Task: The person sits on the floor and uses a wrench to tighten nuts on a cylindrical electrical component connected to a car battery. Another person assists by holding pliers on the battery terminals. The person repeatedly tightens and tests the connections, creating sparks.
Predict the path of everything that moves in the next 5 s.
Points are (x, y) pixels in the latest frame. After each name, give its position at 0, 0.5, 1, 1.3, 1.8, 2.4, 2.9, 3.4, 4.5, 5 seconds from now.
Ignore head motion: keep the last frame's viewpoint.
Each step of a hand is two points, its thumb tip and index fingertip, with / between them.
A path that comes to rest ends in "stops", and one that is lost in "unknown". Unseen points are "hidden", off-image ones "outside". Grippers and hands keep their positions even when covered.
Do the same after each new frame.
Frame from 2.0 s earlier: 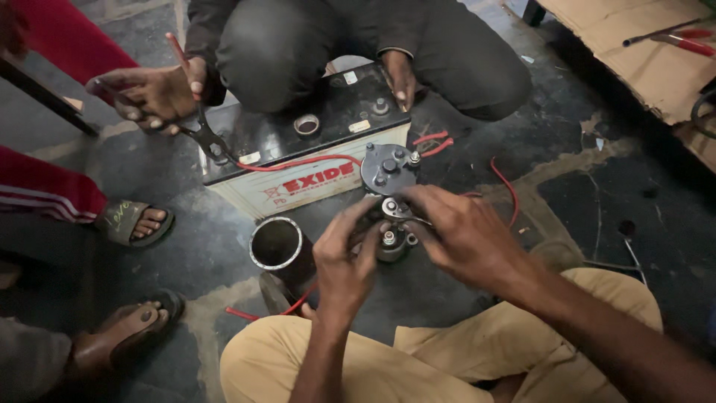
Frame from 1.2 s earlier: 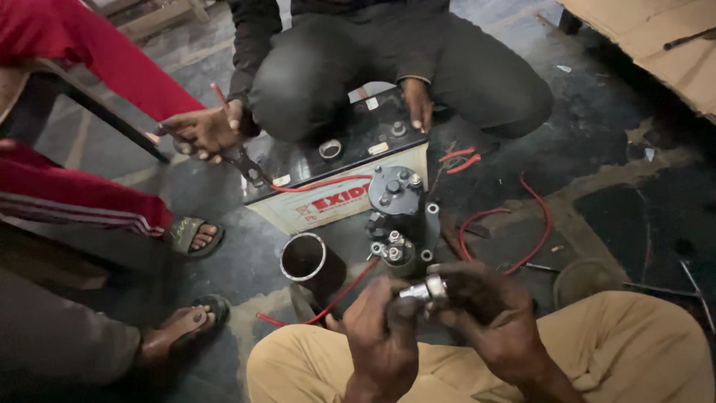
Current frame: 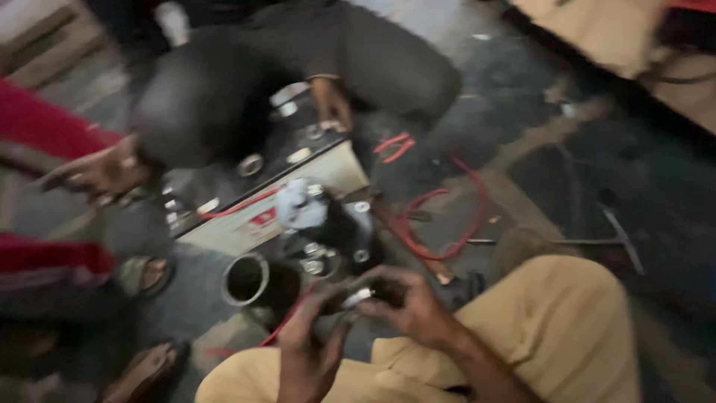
ratchet wrench with black handle: (369, 294) (392, 289) (387, 288) (391, 286) hidden hidden hidden (395, 297) stops
black cylindrical starter motor: (322, 226) (322, 227) (322, 224) (319, 226) (319, 223) (325, 218) (333, 218) (336, 214) stops
left hand: (347, 318)/(331, 291) (317, 245)/(292, 243) (318, 249)/(302, 236) (313, 244)/(296, 243) (316, 244)/(301, 233) (312, 230)/(299, 216) (309, 252)/(300, 235) (304, 247)/(295, 231) stops
right hand: (365, 306)/(359, 290) (378, 297)/(380, 276) (380, 297)/(376, 272) (387, 291)/(388, 281) (374, 275)/(377, 260) (320, 263)/(330, 251) (337, 257)/(330, 243) (346, 251)/(316, 232) (350, 248)/(322, 229) (363, 253)/(329, 228)

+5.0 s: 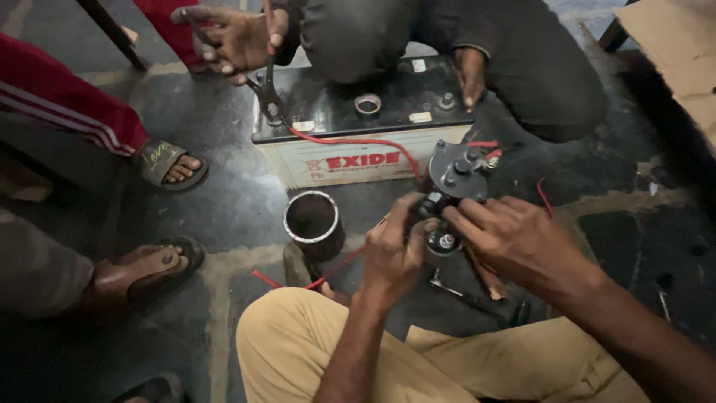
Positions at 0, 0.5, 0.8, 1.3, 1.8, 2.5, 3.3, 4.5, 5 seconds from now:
ratchet wrench with black handle: (468, 299) (468, 299) (468, 299) (460, 293) (493, 275) (495, 219) (472, 263) (481, 255) (453, 267)
left hand: (430, 218)/(419, 196) (431, 216)/(421, 195) (431, 217)/(421, 198) (427, 220)/(416, 182) (419, 220)/(414, 191) (427, 227)/(448, 195) (423, 228)/(454, 199) stops
right hand: (476, 247)/(453, 208) (472, 236)/(454, 213) (471, 235)/(448, 211) (463, 281)/(465, 262) (488, 278)/(490, 264) (507, 232)/(493, 208) (476, 294)/(496, 265) (488, 254)/(495, 233) (428, 325)/(439, 294)

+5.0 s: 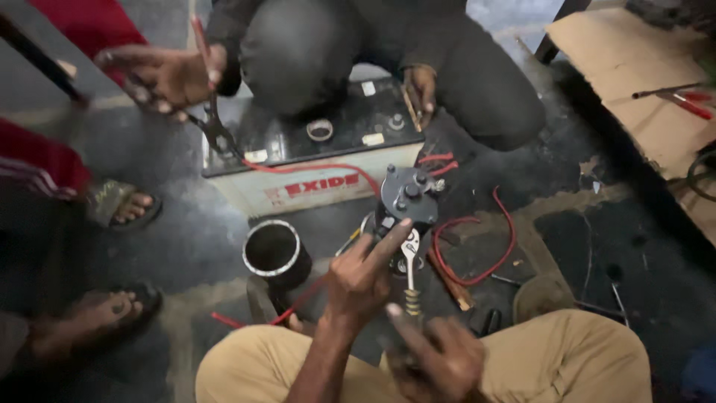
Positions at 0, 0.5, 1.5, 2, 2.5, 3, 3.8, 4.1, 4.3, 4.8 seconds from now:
ratchet wrench with black handle: (412, 289) (422, 280) (449, 247) (421, 269) (435, 263) (437, 240) (440, 252) (427, 266) (443, 246) (436, 256)
left hand: (377, 252)/(405, 223) (383, 253)/(401, 220) (387, 251)/(400, 220) (385, 247)/(398, 216) (419, 273)/(402, 223) (422, 253)/(383, 219) (417, 246)/(388, 233) (415, 250)/(393, 234) (425, 243)/(390, 233) (413, 246)/(387, 233)
right hand: (395, 350)/(401, 318) (420, 308)/(438, 283) (501, 279)/(447, 235) (428, 317)/(430, 261) (455, 304)/(442, 259) (488, 260)/(442, 220) (459, 277)/(448, 241) (440, 299)/(445, 267) (476, 261)/(444, 230) (437, 268)/(450, 258)

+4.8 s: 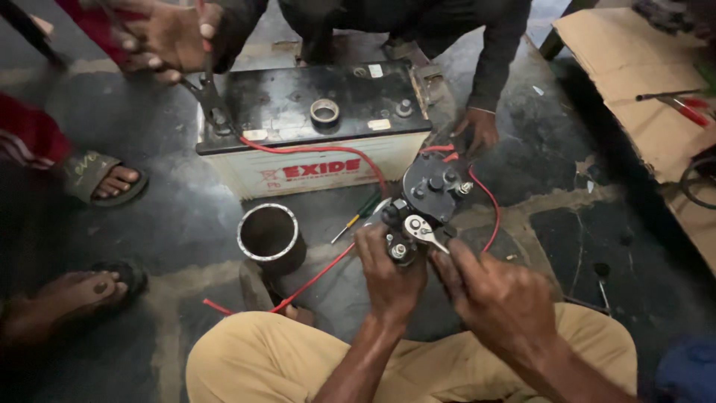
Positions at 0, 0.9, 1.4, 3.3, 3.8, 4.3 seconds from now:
ratchet wrench with black handle: (443, 249) (444, 250) (440, 257) (414, 312) stops
black cylindrical starter motor: (421, 207) (416, 212) (416, 212) (428, 222) (440, 217) (431, 204)
metal T-handle socket wrench: (576, 301) (576, 301) (576, 301) hidden (639, 154) (569, 89)
left hand: (417, 237)/(392, 223) (419, 241)/(392, 232) (417, 245)/(387, 229) (413, 218)/(389, 183) (470, 213)/(488, 185) (449, 208)/(458, 188)
right hand: (442, 261)/(456, 251) (449, 267)/(455, 245) (442, 278)/(447, 257) unknown

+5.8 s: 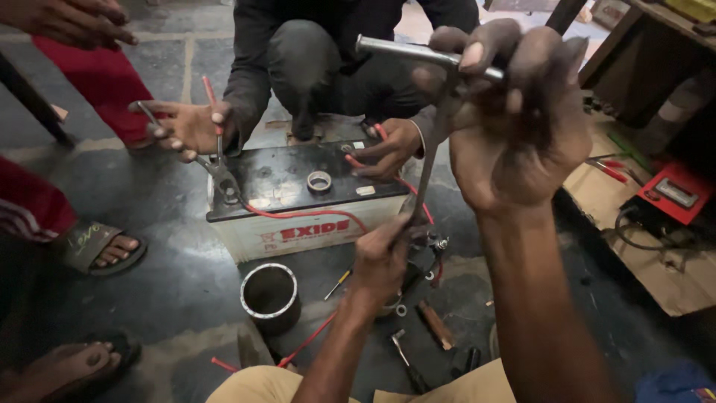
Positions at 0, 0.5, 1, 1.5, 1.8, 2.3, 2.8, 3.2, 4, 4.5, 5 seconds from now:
metal T-handle socket wrench: (434, 146) (445, 152) (460, 140) (463, 143) (463, 120) (456, 116) (448, 109) (573, 164) (473, 258) (482, 284) (482, 284)
short red wire: (430, 218) (430, 218) (430, 218) (430, 218) (430, 218) (430, 218) (430, 218) (430, 218) (430, 218) (511, 250) (540, 266)
left hand: (413, 230)/(415, 215) (413, 238)/(423, 225) (406, 239)/(413, 222) (403, 237)/(412, 225) (406, 199)/(407, 183) (412, 198)/(415, 187) (410, 194)/(413, 175) (367, 217)/(364, 207) (309, 343)/(301, 340) (236, 356)/(205, 363) (242, 298)/(237, 295)
right hand: (601, 47)/(525, 113) (505, 74)/(465, 116) (461, 81)/(480, 95) (489, 105)/(488, 99) (628, 55)/(514, 70) (567, 23)/(506, 73) (502, 33)/(466, 71) (563, 178)/(549, 170) (459, 266)/(470, 251) (413, 277)/(409, 257) (436, 242)/(440, 244)

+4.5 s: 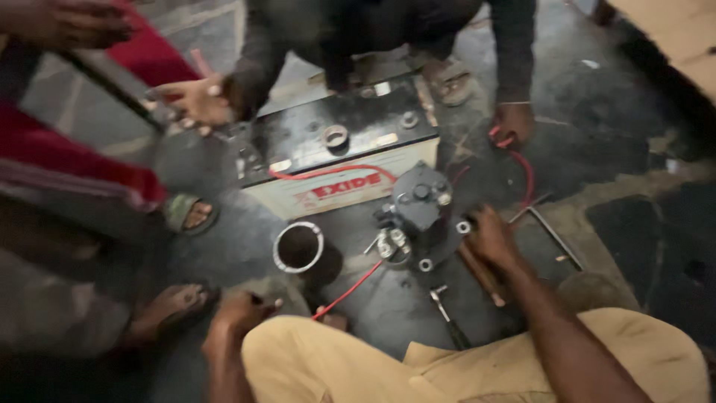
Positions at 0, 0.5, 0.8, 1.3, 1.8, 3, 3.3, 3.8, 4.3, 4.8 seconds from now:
long red wire: (386, 175) (383, 182) (371, 193) (319, 205) (298, 206) (336, 200) (343, 200) (339, 197) (324, 203) (318, 205)
short red wire: (526, 199) (535, 236) (506, 264) (399, 268) (396, 272) (407, 249) (394, 251) hidden hidden outside
left hand: (285, 302)/(266, 305) (269, 255)/(269, 251) (309, 225)/(313, 211) (354, 232)/(353, 223) (369, 248)/(375, 231) (363, 243)/(361, 241) (372, 264)/(372, 256) (384, 259)/(379, 256) (382, 258)/(367, 255) (380, 259)/(367, 264)
right hand: (462, 227)/(459, 205) (482, 187)/(490, 189) (503, 211)/(505, 199) (542, 238)/(543, 218) (547, 239)/(552, 224) (542, 245)/(542, 236) (533, 246)/(533, 236) (441, 249)/(435, 227) (444, 236)/(415, 217) (444, 241)/(417, 219)

